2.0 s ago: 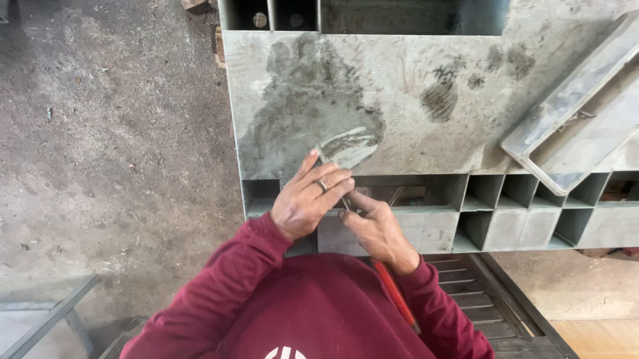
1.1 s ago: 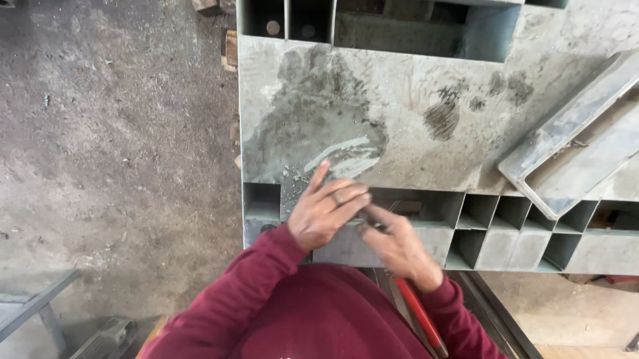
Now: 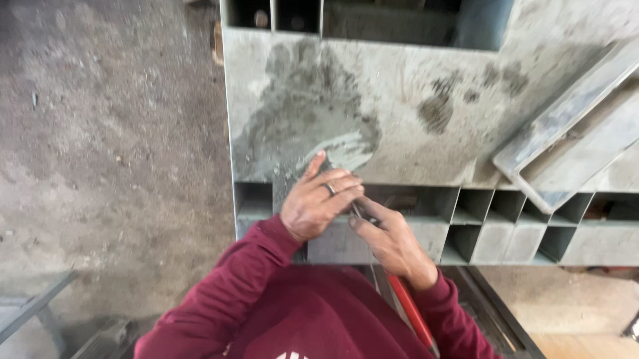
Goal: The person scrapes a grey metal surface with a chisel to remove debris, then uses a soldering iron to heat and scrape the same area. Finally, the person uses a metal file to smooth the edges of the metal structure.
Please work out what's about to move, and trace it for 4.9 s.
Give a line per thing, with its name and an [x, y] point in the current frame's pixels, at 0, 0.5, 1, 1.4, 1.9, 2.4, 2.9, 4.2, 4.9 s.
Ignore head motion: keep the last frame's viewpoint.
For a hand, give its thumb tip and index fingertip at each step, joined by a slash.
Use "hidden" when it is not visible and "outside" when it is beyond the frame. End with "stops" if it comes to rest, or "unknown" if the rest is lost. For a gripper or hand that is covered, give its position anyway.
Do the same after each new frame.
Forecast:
large knife with red handle: [377, 247] [386, 245] [370, 250] [373, 252] [377, 249] [373, 253] [384, 246] [388, 229] [391, 238]
left hand: [354, 194]/[365, 183] [347, 198]/[361, 189] [336, 204]/[346, 189] [337, 206]/[343, 192] [337, 208]/[342, 194] [334, 213]/[346, 199] [335, 208]/[343, 193] [337, 207]/[339, 193] [331, 215]/[348, 151]
right hand: [355, 221]/[352, 194] [360, 215]/[356, 196] [351, 227]/[348, 211] [355, 231]/[348, 202] [354, 230]/[347, 204] [357, 232]/[346, 199] [356, 225]/[349, 197] [364, 220]/[348, 197] [408, 221]/[392, 201]

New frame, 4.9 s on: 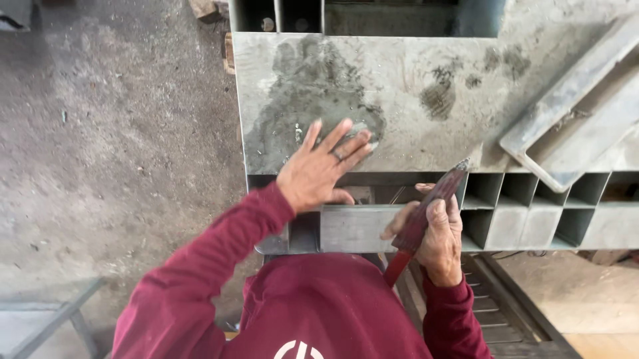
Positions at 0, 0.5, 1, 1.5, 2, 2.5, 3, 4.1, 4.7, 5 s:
large knife with red handle: [421, 221] [416, 214] [404, 187] [395, 179] [390, 182] [386, 183] [404, 201] [386, 207] [401, 198] [397, 201]
left hand: [359, 205]/[374, 142] [365, 96]/[373, 66] [353, 96]/[365, 82] [350, 91]/[359, 79] [350, 87]/[357, 77] [351, 86]/[358, 74] [358, 83]/[364, 69] stops
right hand: [438, 202]/[421, 185] [401, 182]/[403, 187] [388, 151]/[396, 151] [383, 150]/[387, 147] [375, 152]/[378, 147] [362, 152]/[369, 147] [364, 153]/[367, 146] [344, 167]/[347, 164] [365, 161]/[370, 157] [361, 160]/[364, 158]

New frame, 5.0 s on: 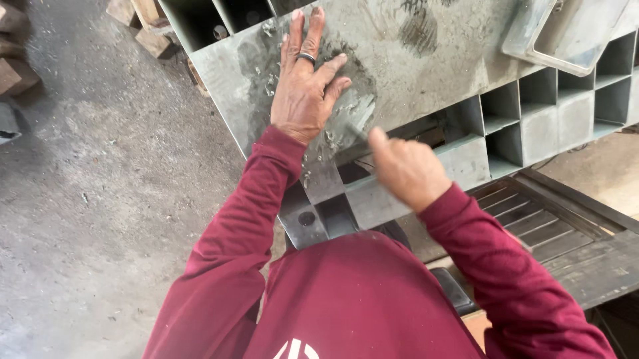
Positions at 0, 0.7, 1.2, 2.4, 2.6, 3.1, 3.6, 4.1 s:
large knife with red handle: [427, 182] [426, 185] [419, 202] [434, 192] [422, 206] [422, 203] [398, 194] [416, 152]
left hand: [349, 85]/[344, 63] [348, 84]/[344, 60] [349, 81]/[342, 58] [348, 82]/[340, 59] [346, 84]/[339, 57] [343, 81]/[341, 63] [339, 217]/[323, 166] [318, 180]/[290, 154]
right hand: [376, 155]/[378, 152] [378, 159]/[381, 156] [372, 165]/[372, 160] [379, 158]/[381, 155] [367, 180]/[366, 173] [373, 180]/[379, 178] [375, 154]/[374, 162] [361, 136]/[363, 132]

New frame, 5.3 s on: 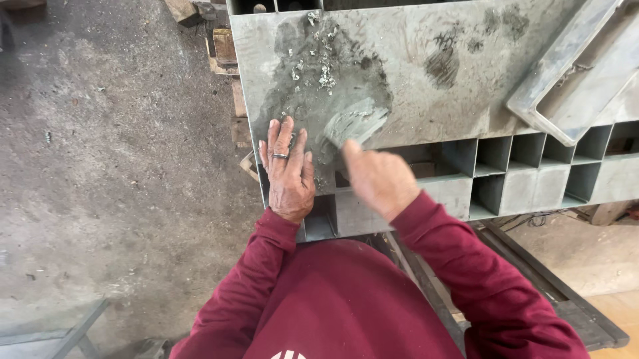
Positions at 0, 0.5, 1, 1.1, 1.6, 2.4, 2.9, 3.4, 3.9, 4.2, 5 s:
large knife with red handle: [404, 194] [426, 182] [399, 184] [397, 182] [376, 180] [367, 212] [444, 222] [602, 125] [608, 112] stops
soldering iron with green handle: hidden hidden hidden hidden hidden hidden hidden hidden hidden [514, 178] [526, 209]
left hand: [304, 158]/[302, 135] [306, 156]/[305, 135] [299, 152]/[298, 130] [298, 151]/[297, 129] [291, 150]/[291, 124] [294, 157]/[289, 132] [559, 187]/[539, 178] [622, 166]/[621, 151] [612, 206]/[637, 196] [542, 213]/[541, 198] [531, 208]/[519, 220]
right hand: [361, 156]/[363, 153] [385, 145]/[388, 140] [376, 149]/[380, 143] [372, 147]/[377, 140] [362, 143]/[368, 138] [391, 171]/[385, 170] [538, 187]/[525, 174] outside outside/[635, 205] [504, 186]/[496, 188] [512, 214]/[505, 213]

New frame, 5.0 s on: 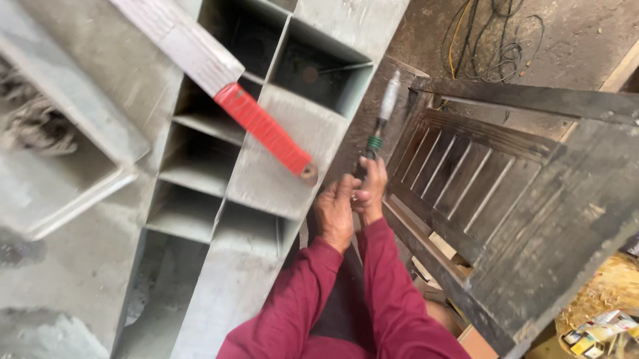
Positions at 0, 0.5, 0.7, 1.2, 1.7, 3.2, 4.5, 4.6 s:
soldering iron with green handle: [381, 125] [372, 299] outside outside outside outside outside outside
left hand: [342, 176]/[359, 182] outside outside outside outside outside stops
right hand: [367, 155]/[364, 157] [347, 344]/[353, 326] outside outside outside outside outside outside

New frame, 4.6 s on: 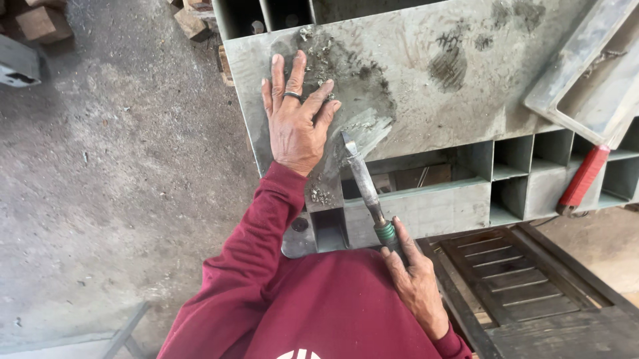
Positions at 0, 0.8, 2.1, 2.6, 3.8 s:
soldering iron with green handle: [372, 204] [377, 210] [374, 208] [385, 203] [420, 177]
right hand: [387, 252]/[398, 217] [388, 254]/[403, 221] [386, 251]/[397, 221] [397, 246]/[412, 214] [450, 212]/[453, 173]

